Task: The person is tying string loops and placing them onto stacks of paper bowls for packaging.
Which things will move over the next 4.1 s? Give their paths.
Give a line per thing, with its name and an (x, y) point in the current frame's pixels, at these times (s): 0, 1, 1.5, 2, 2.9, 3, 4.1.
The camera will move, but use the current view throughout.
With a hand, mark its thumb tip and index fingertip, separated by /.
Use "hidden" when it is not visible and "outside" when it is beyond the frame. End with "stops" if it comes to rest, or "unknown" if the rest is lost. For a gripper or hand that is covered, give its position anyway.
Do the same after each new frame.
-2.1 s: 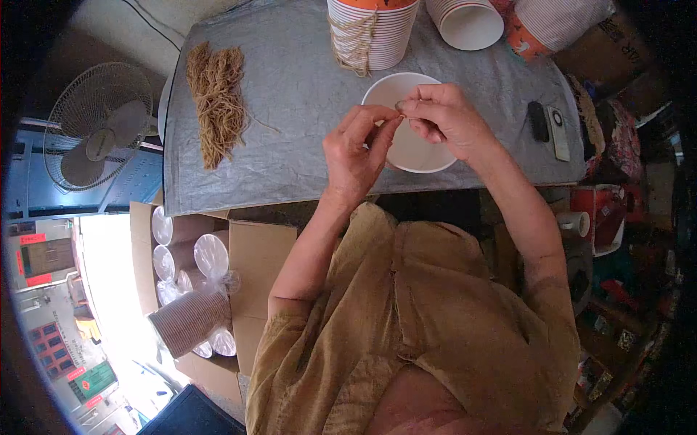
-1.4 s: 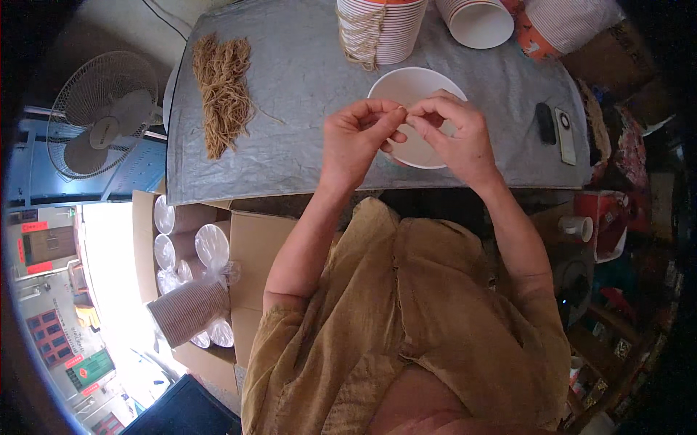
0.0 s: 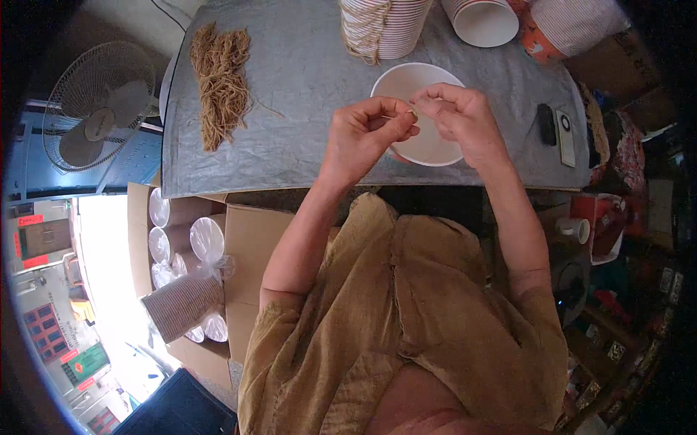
orange printed paper bowl: (420, 117) (420, 117) (420, 117) (420, 117) (420, 117) (420, 117) outside
piece of jute twine: (412, 109) (421, 115) (420, 119) (419, 113) (419, 100) (419, 99) (361, 54)
left hand: (409, 116)/(412, 113) (411, 119)/(406, 117) (411, 119)/(408, 118) (412, 118)/(408, 114) (413, 107)/(417, 106) (412, 106)/(416, 108) (420, 86)/(422, 75)
right hand: (424, 102)/(417, 104) (431, 113)/(424, 116) (427, 119)/(424, 122) (429, 109)/(424, 112) (436, 92)/(433, 94) (437, 97)/(435, 99) (592, 79)/(548, 25)

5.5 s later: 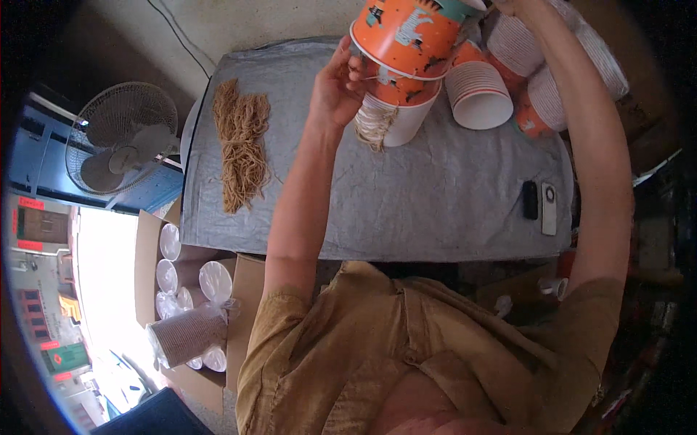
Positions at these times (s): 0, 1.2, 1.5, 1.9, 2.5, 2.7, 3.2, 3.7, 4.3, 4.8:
orange printed paper bowl: (409, 35) (396, 64) (400, 64) (397, 69) (402, 57) (393, 50) (373, 57) (350, 60) (374, 66) (374, 66)
stack of paper bowls with twine handles: (394, 109) (386, 118) (388, 117) (387, 116) (406, 106) (404, 100) (401, 101) (377, 108) (375, 114) (375, 114)
orange printed paper bowl: (482, 109) (482, 109) (482, 109) (482, 109) (482, 109) (482, 109) (482, 109) (482, 109) (472, 107) (458, 154)
piece of jute twine: (372, 78) (369, 101) (373, 102) (374, 108) (382, 107) hidden hidden hidden hidden hidden
left hand: (341, 50)/(348, 36) (338, 61)/(347, 53) (344, 63)/(352, 50) (344, 59)/(356, 46) (352, 64)/(353, 56) (337, 58)/(343, 52) (302, 53)/(311, 49) (300, 52)/(310, 49) (427, 152)/(418, 139) (427, 143)/(423, 137)
right hand: outside (371, 29)/outside (376, 31)/outside (375, 36)/outside (455, 33)/(437, 33) (437, 82)/(425, 70) (424, 103)/(422, 92) (476, 108)/(483, 100) (495, 103)/(503, 99) (497, 142)/(504, 151)

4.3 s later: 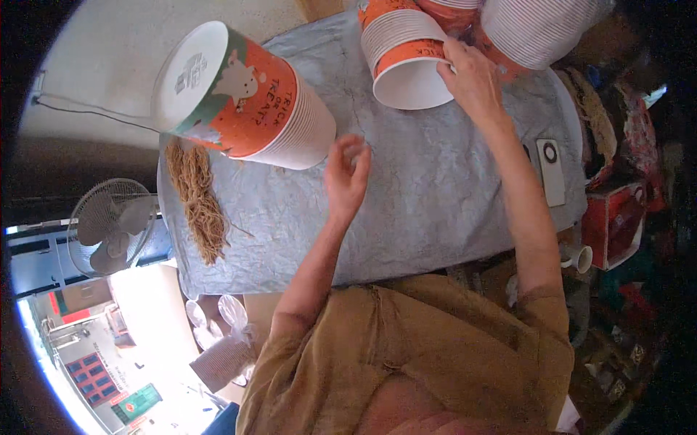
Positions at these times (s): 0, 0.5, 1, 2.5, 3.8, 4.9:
orange printed paper bowl: (415, 76) (399, 154) (346, 194) (325, 218) stops
piece of jute twine: (242, 231) (242, 231) (242, 231) (337, 281) (366, 275) (349, 271)
left hand: (369, 154)/(357, 140) (347, 159)/(347, 148) (262, 245)/(260, 241) (301, 282)/(305, 277) (350, 284)/(348, 281) (329, 286)/(332, 279)
right hand: (442, 61)/(452, 54) (442, 130)/(460, 137) (379, 195)/(396, 213) (345, 278)/(346, 276) (382, 273)/(379, 272) (353, 271)/(354, 269)

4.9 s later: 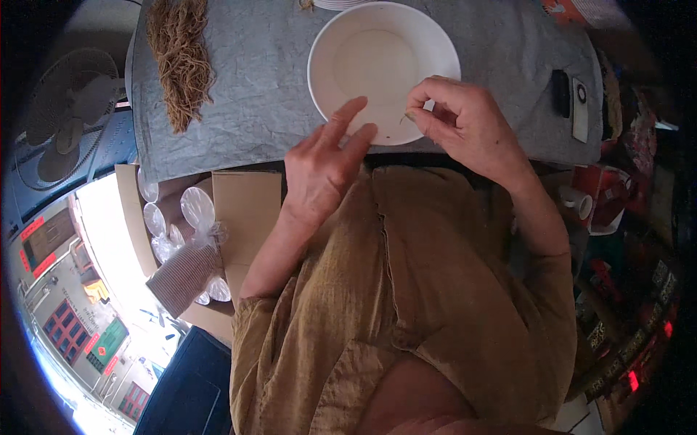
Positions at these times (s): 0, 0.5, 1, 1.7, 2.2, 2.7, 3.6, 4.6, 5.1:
orange printed paper bowl: (383, 72) (382, 77) (384, 77) (386, 75) (390, 69) (378, 55) (377, 39) stops
piece of jute twine: (405, 116) (400, 131) (401, 134) (402, 135) (405, 133) (440, 118) (432, 127) (444, 95) (436, 96)
left hand: (360, 145)/(370, 132) (366, 153)/(381, 136) (368, 155)/(382, 138) (371, 154)/(387, 136) (377, 151)/(395, 136) (386, 125)/(399, 113) (401, 118)/(419, 96) (424, 93)/(433, 104) (417, 104)/(424, 102)
right hand: (417, 113)/(420, 110) (410, 123)/(414, 123) (412, 126)/(415, 125) (414, 134)/(420, 133) (411, 129)/(413, 121) (454, 113)/(457, 96) (444, 142)/(445, 141) (464, 91)/(462, 91) (448, 79)/(441, 81)

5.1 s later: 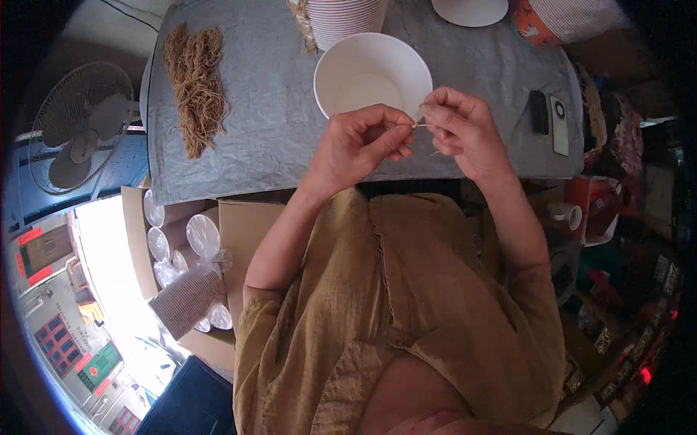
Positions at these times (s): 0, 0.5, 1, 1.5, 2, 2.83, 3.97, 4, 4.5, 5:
piece of jute twine: (421, 125) (407, 127) (407, 121) (408, 124) (410, 126) (416, 135) stops
left hand: (406, 132)/(412, 130) (398, 130)/(396, 123) (391, 127)/(391, 123) (398, 129)/(400, 124) (402, 128)/(403, 126) (405, 138)/(408, 136) (406, 139)/(408, 133) (406, 140)/(408, 134) (410, 145)/(406, 134) (408, 140)/(408, 135)
right hand: (430, 109)/(425, 112) (415, 117)/(415, 125) (425, 119)/(419, 115) (414, 137)/(415, 126) (416, 130)/(416, 132) (422, 117)/(415, 119) (420, 135)/(418, 133) stops

